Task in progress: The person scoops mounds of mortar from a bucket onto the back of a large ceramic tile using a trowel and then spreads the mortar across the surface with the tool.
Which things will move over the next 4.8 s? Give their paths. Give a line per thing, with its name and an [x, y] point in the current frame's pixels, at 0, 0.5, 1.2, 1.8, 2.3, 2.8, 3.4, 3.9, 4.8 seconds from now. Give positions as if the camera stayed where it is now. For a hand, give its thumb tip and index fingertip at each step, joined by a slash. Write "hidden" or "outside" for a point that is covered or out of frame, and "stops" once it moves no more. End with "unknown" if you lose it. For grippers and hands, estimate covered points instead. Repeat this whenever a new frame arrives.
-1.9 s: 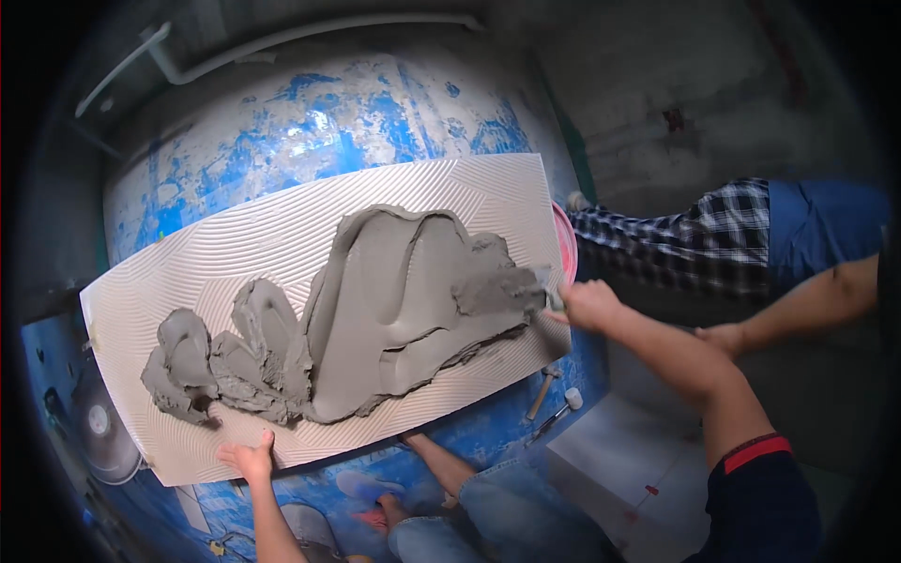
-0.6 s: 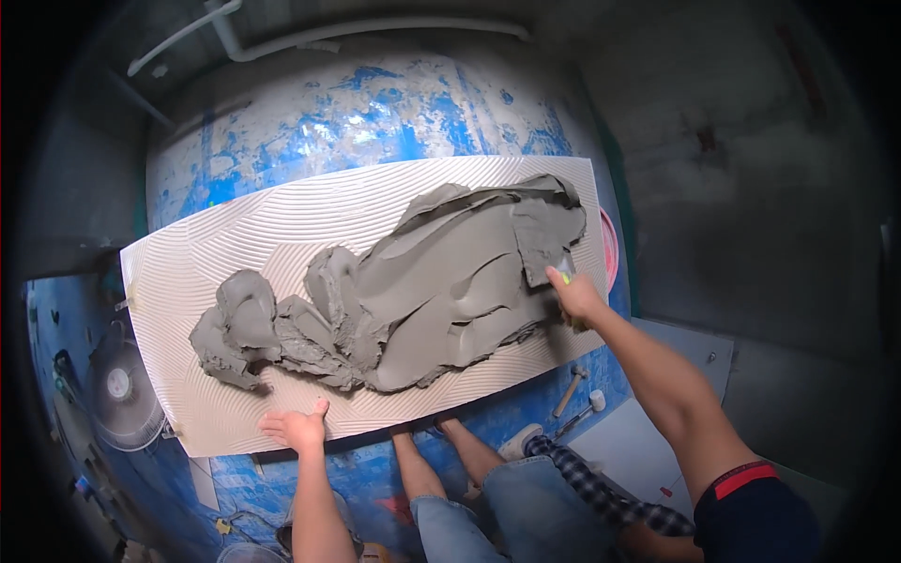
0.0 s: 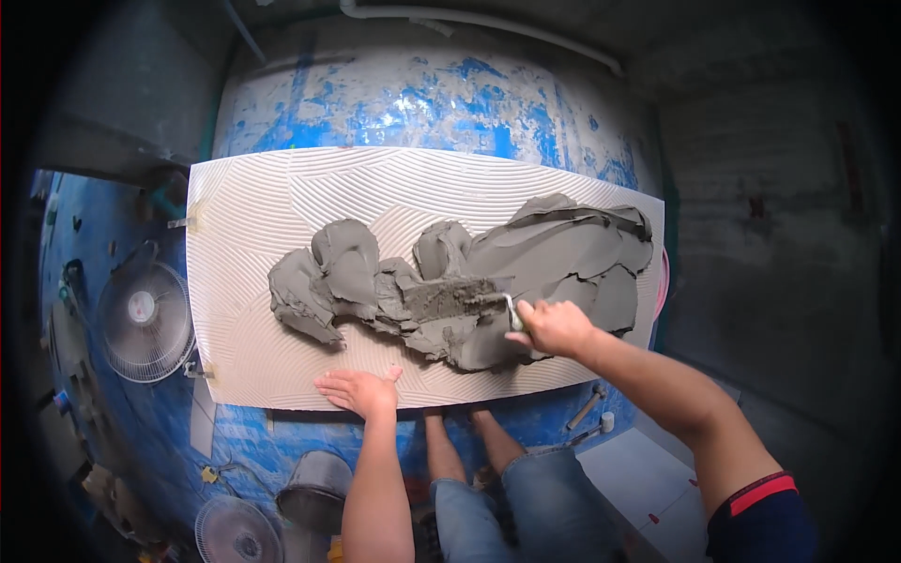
trowel with green handle: [479, 301] [480, 293] [532, 260] [650, 248] [660, 255] [678, 240] [661, 195] [580, 193] [555, 164]
left hand: [395, 370]/[324, 375] [395, 371]/[324, 377] [387, 379]/[319, 380] [359, 387]/[300, 382] [345, 392]/[294, 384] [345, 390]/[291, 383] [358, 389]/[302, 385] [361, 390]/[301, 384] [387, 376]/[318, 377]
right hand: [511, 339]/[532, 318] [492, 308]/[495, 343] [549, 285]/[562, 303] [649, 269]/[647, 290] [667, 269]/[662, 285] [678, 253]/[676, 268] [673, 221]/[678, 230] [603, 222]/[607, 227] [573, 173]/[579, 199]

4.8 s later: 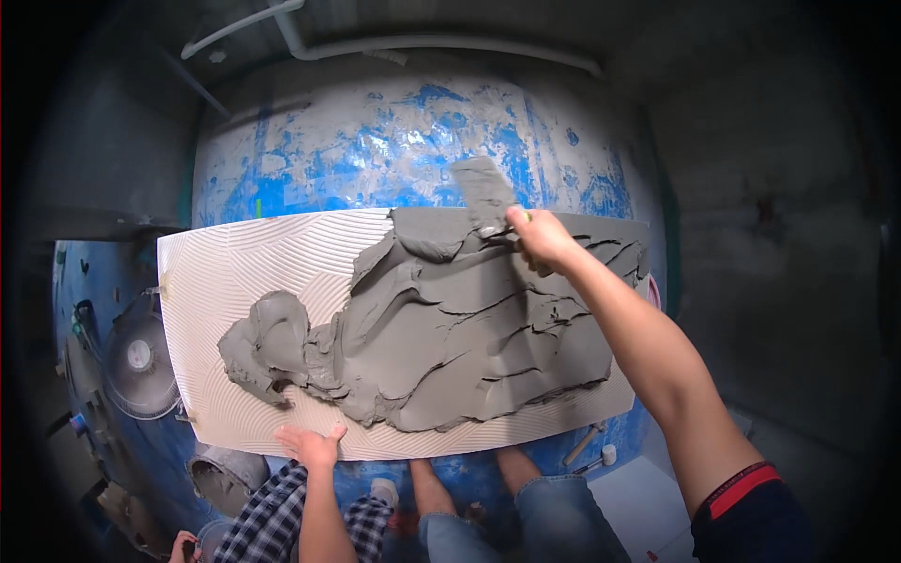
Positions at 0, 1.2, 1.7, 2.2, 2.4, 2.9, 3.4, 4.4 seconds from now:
trowel with green handle: [493, 205] [585, 371] [478, 436] [591, 427] [468, 459] [626, 428] [490, 404] [616, 419]
left hand: [346, 428]/[284, 426] [337, 426]/[277, 424] [333, 418]/[273, 416] [330, 414]/[268, 414] [322, 419]/[265, 415] outside [442, 554]/outside [433, 547]/outside
right hand: [515, 213]/[527, 242] [596, 395]/[603, 402] [497, 455]/[494, 469] [591, 437]/[578, 455] [481, 475]/[475, 490] [617, 448]/[614, 460] [489, 446]/[502, 436] [611, 428]/[598, 441]

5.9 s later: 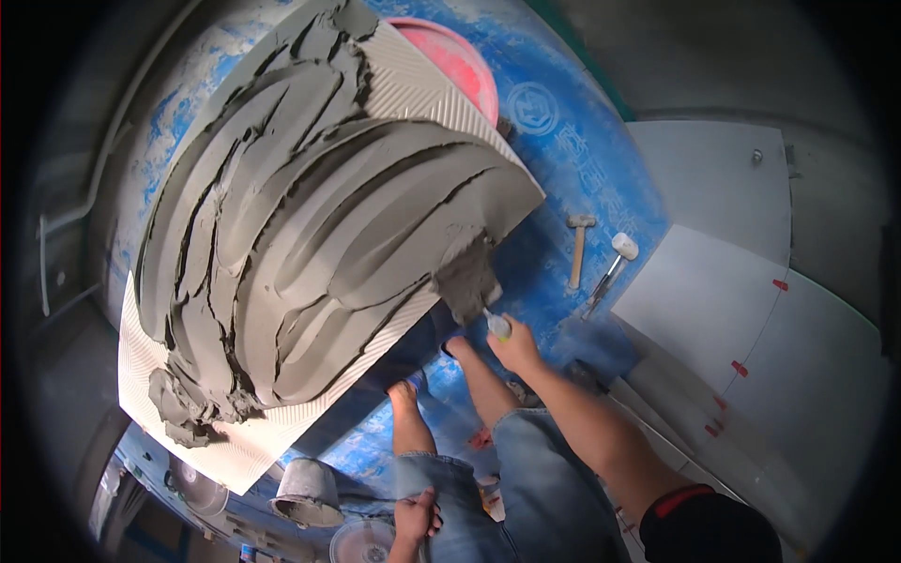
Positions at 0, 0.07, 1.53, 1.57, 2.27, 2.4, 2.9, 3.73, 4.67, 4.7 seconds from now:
trowel with green handle: [474, 290] [484, 303] [464, 380] [467, 375] [408, 364] [415, 382] [482, 280] [392, 334] [375, 204] [389, 193]
left hand: [431, 489]/[436, 512] [432, 487]/[437, 510] [434, 491]/[437, 514] [432, 493]/[436, 515] [412, 507]/[416, 522] [409, 508]/[412, 524] [413, 506]/[416, 523] [427, 493]/[431, 517] [415, 486]/[424, 503] [416, 485]/[425, 501]
right hand: [489, 332]/[497, 319] [503, 344]/[511, 331] [492, 412]/[494, 393] [493, 415]/[495, 395] [416, 356]/[416, 342] [425, 380]/[424, 366] [403, 310]/[408, 293] [426, 417]/[432, 398] [373, 254]/[408, 256] [379, 239]/[411, 250]

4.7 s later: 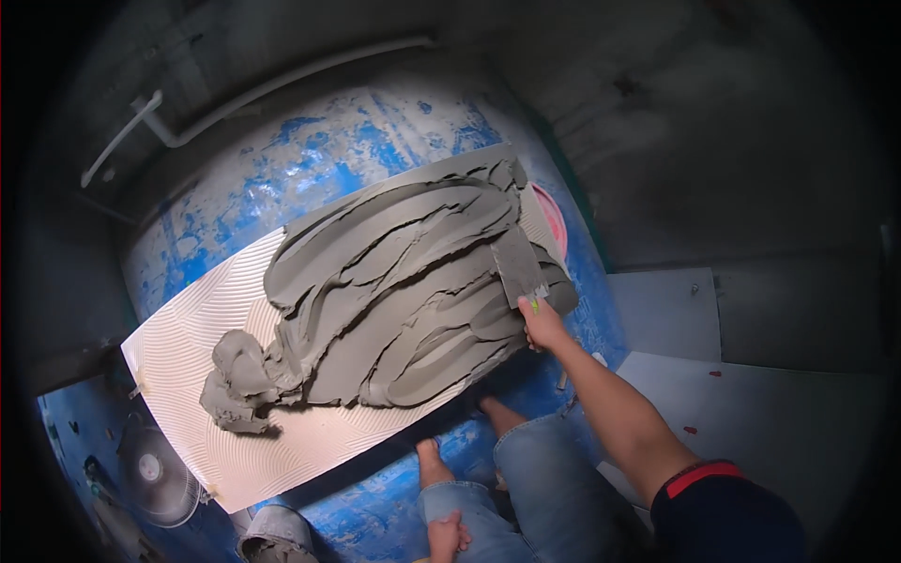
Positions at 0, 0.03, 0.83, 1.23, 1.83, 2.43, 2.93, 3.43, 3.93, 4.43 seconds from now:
trowel with green handle: [522, 277] [531, 274] [568, 293] [586, 312] [568, 266] [584, 313] [480, 262] [539, 249] [561, 238] [573, 255]
left hand: [461, 510]/[467, 527] [460, 510]/[466, 527] [472, 493]/[483, 511] [490, 485]/[494, 503] [489, 485]/[493, 503] [479, 489]/[483, 507] [479, 488]/[482, 508] [485, 490]/[489, 508] [485, 484]/[494, 508] [498, 482]/[502, 500]
right hand: [519, 303]/[525, 313] [524, 295]/[526, 310] [579, 308]/[568, 328] [591, 329]/[581, 344] [577, 281]/[563, 295] [590, 331]/[574, 338] [487, 279]/[473, 307] [540, 266]/[537, 284] [568, 264]/[576, 270] [577, 279]/[581, 289]

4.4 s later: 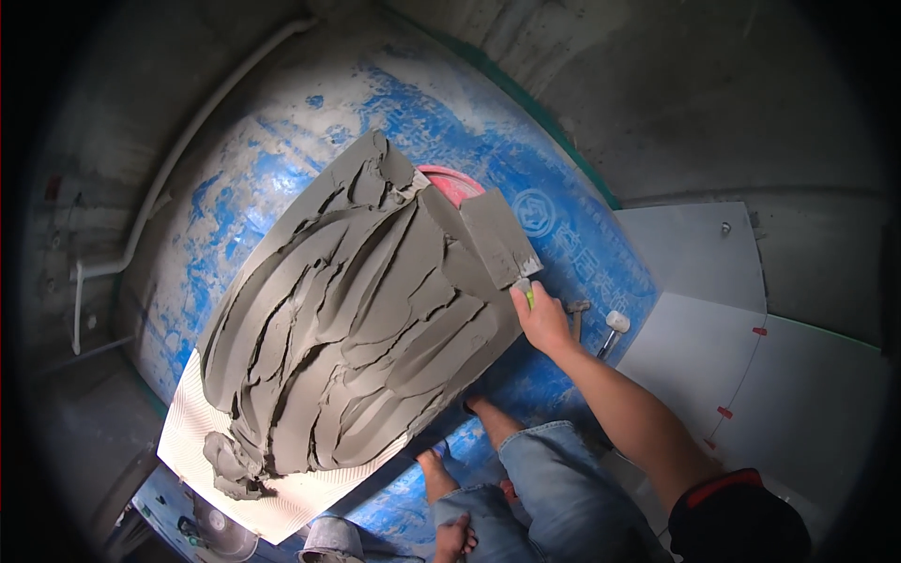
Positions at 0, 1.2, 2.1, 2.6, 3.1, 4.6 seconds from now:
trowel with green handle: [507, 251] [447, 196] [407, 202] [238, 369] [264, 381] [333, 500]
left hand: [469, 514]/[472, 533] [480, 510]/[494, 530] [486, 508]/[502, 524] [490, 507]/[504, 517] [454, 527]/[465, 544] [418, 562]/outside
right hand: [514, 291]/[529, 293] [477, 223]/[489, 245] [426, 211]/[445, 226] [254, 384]/[282, 380] [273, 381]/[287, 394] [344, 516]/[363, 519]

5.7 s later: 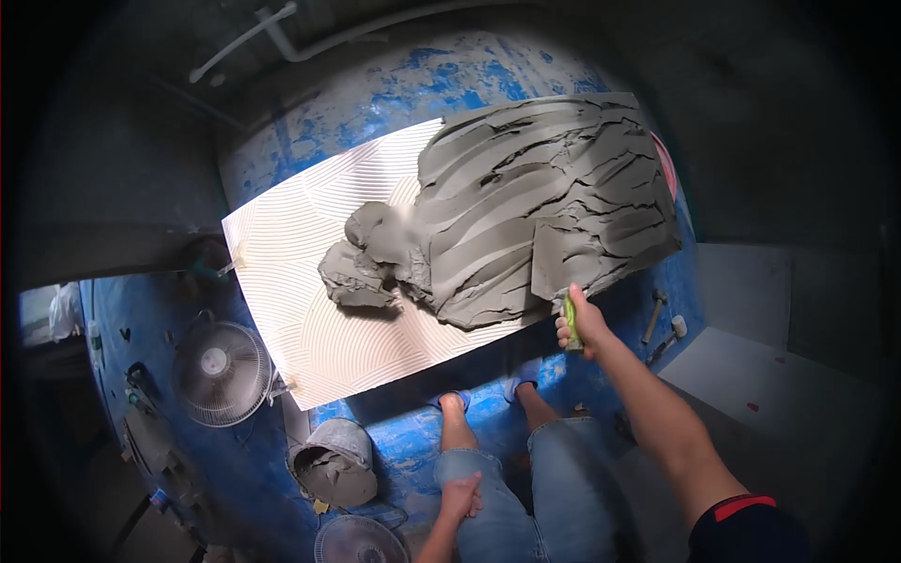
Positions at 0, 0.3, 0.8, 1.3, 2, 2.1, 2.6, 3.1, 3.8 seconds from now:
trowel with green handle: [558, 274] [407, 320] [539, 275] [449, 349] [469, 358] [512, 337] [401, 227] [434, 216] [517, 155]
left hand: [478, 473]/[478, 493] [478, 472]/[483, 491] [466, 470]/[474, 490] [460, 473]/[469, 492] [452, 476]/[460, 497] [453, 475]/[461, 496] [455, 478]/[464, 499] [456, 474]/[466, 493] [456, 459]/[468, 478]
right hand: [573, 282]/[562, 311] [427, 322]/[428, 354] [541, 284]/[560, 305] [465, 375]/[494, 369] [488, 392]/[513, 389] [526, 367]/[547, 378] [435, 245]/[459, 222] [468, 236]/[496, 217] [535, 166]/[556, 192]

